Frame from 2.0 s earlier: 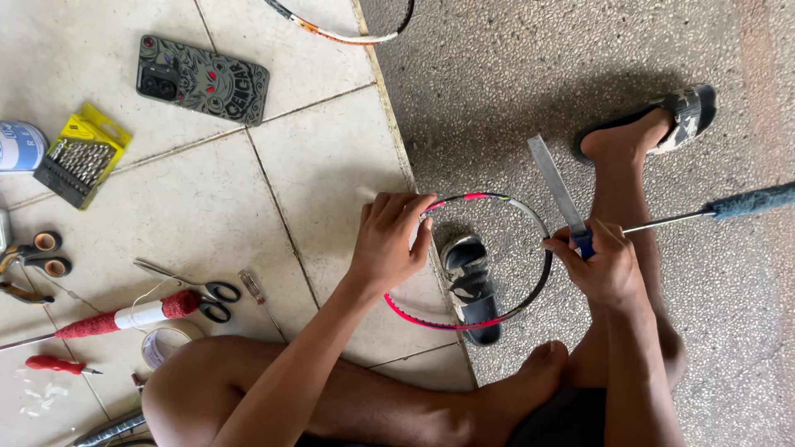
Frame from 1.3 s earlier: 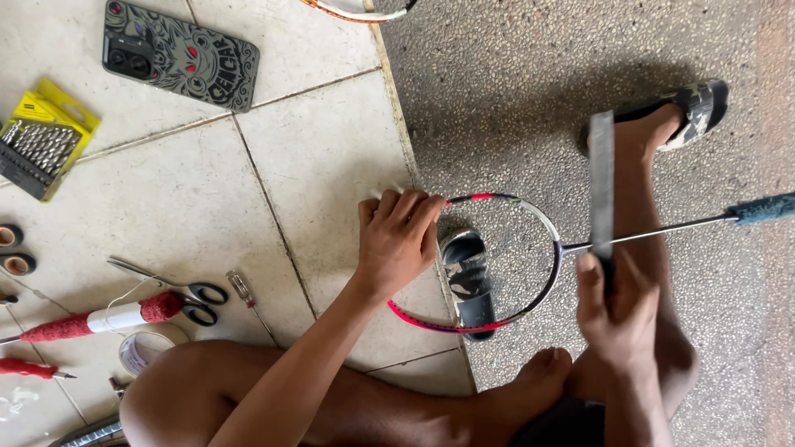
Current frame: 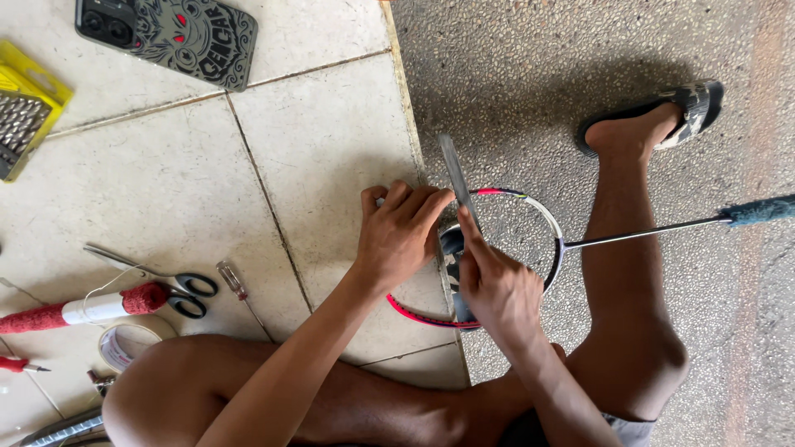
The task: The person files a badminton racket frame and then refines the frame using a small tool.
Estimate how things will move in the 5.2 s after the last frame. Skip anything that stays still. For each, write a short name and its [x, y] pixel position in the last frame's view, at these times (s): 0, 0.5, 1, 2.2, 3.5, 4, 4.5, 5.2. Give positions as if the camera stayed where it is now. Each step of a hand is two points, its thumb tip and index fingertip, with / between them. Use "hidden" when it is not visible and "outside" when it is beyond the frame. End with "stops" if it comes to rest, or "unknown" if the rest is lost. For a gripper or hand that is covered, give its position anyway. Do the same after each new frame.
pink and purple badminton racket with blue grip: [568, 246] [570, 246] [569, 251] [567, 248] [587, 239] [576, 249] stops
flat metal file: [458, 186] [474, 221] [488, 170] [462, 175] [603, 125] [511, 273] [522, 278] [511, 276]
left hand: [430, 206]/[456, 188] [432, 207]/[450, 196] [433, 209]/[449, 199] [431, 207]/[451, 194] [430, 263]/[453, 259] [432, 268]/[432, 260] [422, 279]/[409, 288] [421, 289]/[431, 291]
right hand: [478, 252]/[461, 211] [493, 285]/[482, 243] [493, 245]/[489, 200] [481, 238]/[468, 200] [547, 209]/[539, 201] [511, 365]/[521, 320] [520, 368]/[530, 311] [515, 364]/[523, 313]

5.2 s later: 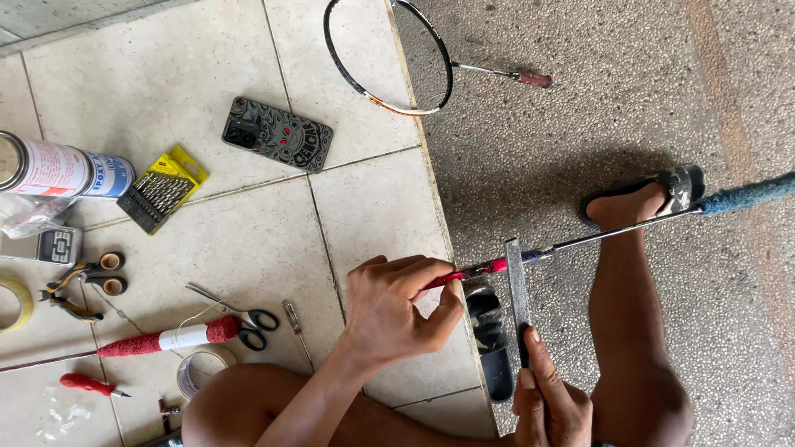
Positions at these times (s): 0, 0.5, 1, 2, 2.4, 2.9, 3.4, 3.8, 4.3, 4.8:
pink and purple badminton racket with blue grip: [547, 251] [547, 248] [547, 245] [540, 229] [546, 223] [541, 226] [538, 217] [540, 219] [539, 205] [539, 209]
flat metal file: [519, 300] [521, 312] [517, 313] [503, 242] [480, 283] [525, 306] [463, 243] [521, 283] [472, 228] [460, 244]
left hand: [447, 286]/[454, 287] [445, 287]/[430, 308] [450, 279]/[427, 309] [452, 276]/[457, 271] [451, 273]/[452, 280] [450, 276]/[452, 281] [442, 269]/[444, 270] [443, 270]/[443, 275] [447, 275]/[445, 282] [455, 277]/[449, 290]
right hand: [529, 375]/[532, 331] [534, 384]/[532, 347] [530, 384]/[530, 348] [519, 324]/[520, 284] [504, 350]/[498, 316] [535, 381]/[543, 340] [486, 316]/[482, 277] [533, 362]/[537, 321] [499, 308]/[492, 268] [491, 319]/[482, 283]

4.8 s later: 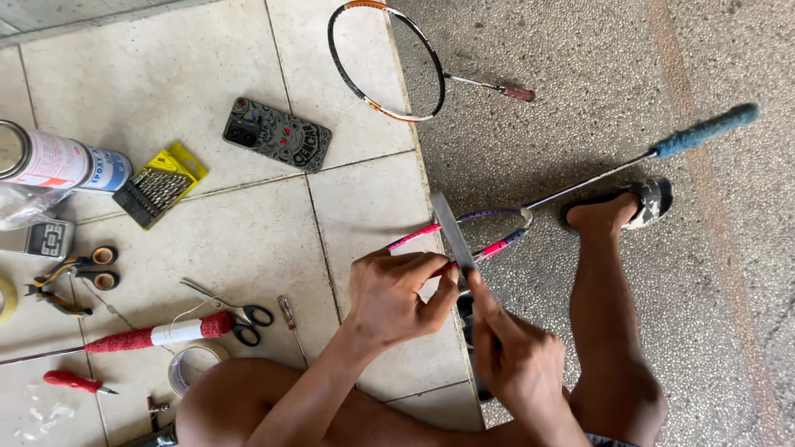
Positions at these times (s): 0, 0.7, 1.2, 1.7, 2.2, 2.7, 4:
pink and purple badminton racket with blue grip: [528, 207] [530, 205] [527, 209] [526, 215] [538, 224] [538, 234] [535, 211]
flat metal file: [455, 241] [457, 227] [465, 268] [502, 309] [487, 233] [477, 283] [513, 301]
left hand: [452, 269]/[445, 282] [452, 271]/[449, 276] [447, 272]/[441, 282] [448, 277]/[440, 288] [453, 284]/[446, 295] [453, 284]/[445, 296] [466, 291]/[453, 309]
right hand: [482, 311]/[474, 277] [482, 300]/[476, 262] [489, 337]/[484, 305] [517, 379]/[520, 348] [508, 316]/[507, 276] [497, 353]/[496, 317] [526, 372]/[530, 343]

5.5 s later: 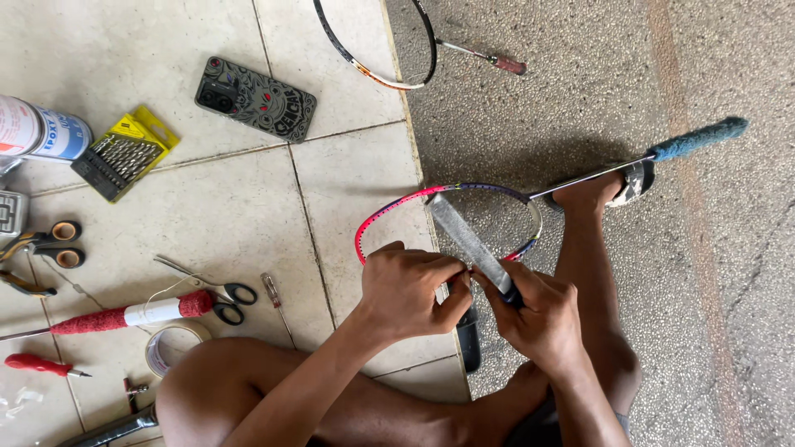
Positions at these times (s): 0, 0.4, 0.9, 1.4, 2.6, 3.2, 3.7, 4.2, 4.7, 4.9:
pink and purple badminton racket with blue grip: [532, 196] [532, 193] [531, 192] [530, 191] [533, 189] [530, 188] [530, 185] [531, 192] [533, 186] [528, 175]
flat metal file: [475, 248] [494, 201] [539, 194] [538, 196] [539, 209] [494, 309] [486, 226] [458, 228] [475, 279] [457, 236]
left hand: [456, 276]/[441, 292] [456, 271]/[449, 286] [447, 276]/[429, 294] [443, 272]/[418, 298] [451, 266]/[458, 266] [456, 272]/[444, 281] [457, 271]/[446, 278] [455, 284]/[433, 292] [452, 271]/[435, 286] [448, 267]/[433, 280]
right hand: [480, 279]/[496, 279] [484, 257]/[480, 261] [502, 253]/[494, 249] [494, 248]/[487, 249] [499, 257]/[495, 257] [516, 372]/[512, 343] [500, 307]/[500, 268] [480, 300]/[473, 260] [492, 348]/[490, 309] [482, 310]/[474, 271]

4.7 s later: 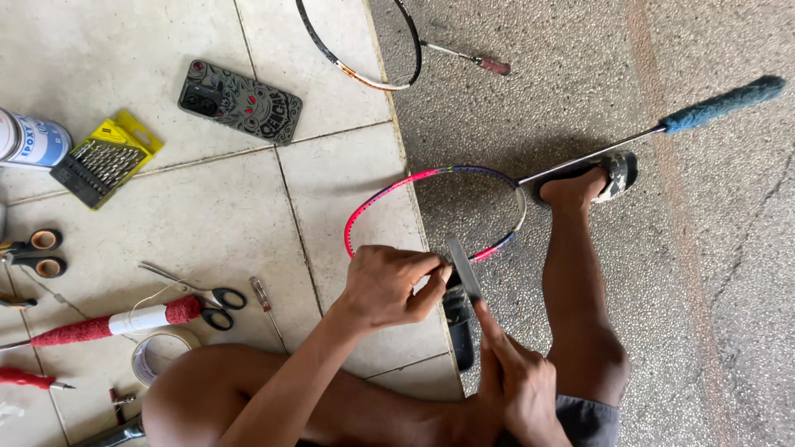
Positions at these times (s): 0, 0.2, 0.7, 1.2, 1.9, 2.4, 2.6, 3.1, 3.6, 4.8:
pink and purple badminton racket with blue grip: [520, 181] [515, 170] [515, 172] [497, 150] [491, 139] [494, 142] [494, 143] [494, 145] [493, 156] [498, 160]
flat metal file: [467, 276] [448, 233] [466, 284] [493, 231] [459, 257] [443, 204] [472, 237] [447, 202] [473, 274] [476, 271]
left hand: [443, 268]/[427, 284] [440, 264]/[425, 277] [441, 266]/[428, 275] [437, 251]/[431, 257] [437, 232]/[429, 236] [433, 237]/[431, 235] [432, 237]/[434, 230] [433, 235]/[427, 236] [436, 229]/[434, 235] [431, 241]/[425, 245]
right hand: [486, 344]/[482, 304] [475, 306]/[465, 268] [489, 357]/[482, 317] [500, 300]/[506, 265] [480, 301]/[477, 274] [468, 254]/[456, 223] [496, 287]/[485, 255] [470, 253]/[458, 223] [485, 320]/[483, 294] [487, 323]/[487, 294]

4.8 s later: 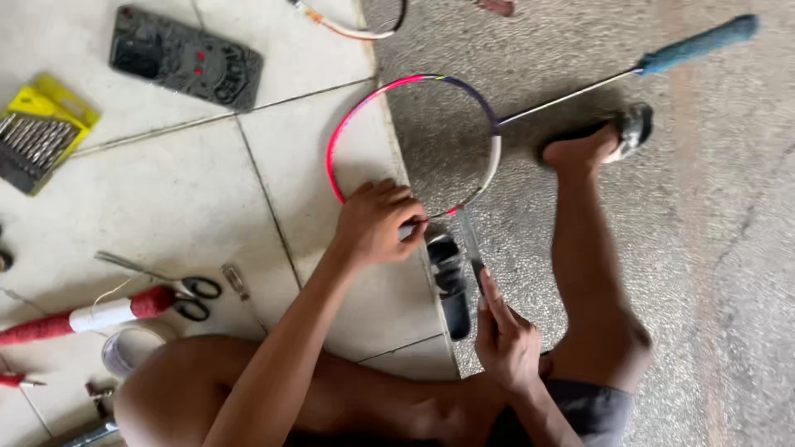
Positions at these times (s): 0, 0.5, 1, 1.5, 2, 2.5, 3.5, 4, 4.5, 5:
pink and purple badminton racket with blue grip: [501, 122] [501, 117] [499, 118] [499, 115] [498, 116] [498, 117] [498, 117] [505, 119] [525, 97] [492, 72]
flat metal file: [473, 248] [427, 194] [438, 217] [445, 225] [456, 228] [451, 204] [434, 202] [484, 139] [525, 129] [449, 214]
left hand: [422, 218]/[415, 223] [425, 218]/[420, 217] [420, 216]/[416, 219] [421, 217]/[417, 218] [421, 215]/[414, 218] [421, 216]/[413, 221] [425, 218]/[416, 218] [424, 213]/[417, 219] [308, 154]/[331, 200] [294, 144]/[306, 188]
right hand: [484, 304]/[485, 275] [451, 249]/[436, 216] [457, 273]/[449, 239] [461, 279]/[454, 248] [480, 288]/[468, 251] [478, 270]/[463, 232] [464, 256]/[447, 224] [456, 185]/[485, 188] [485, 171]/[488, 181] [464, 271]/[464, 239]

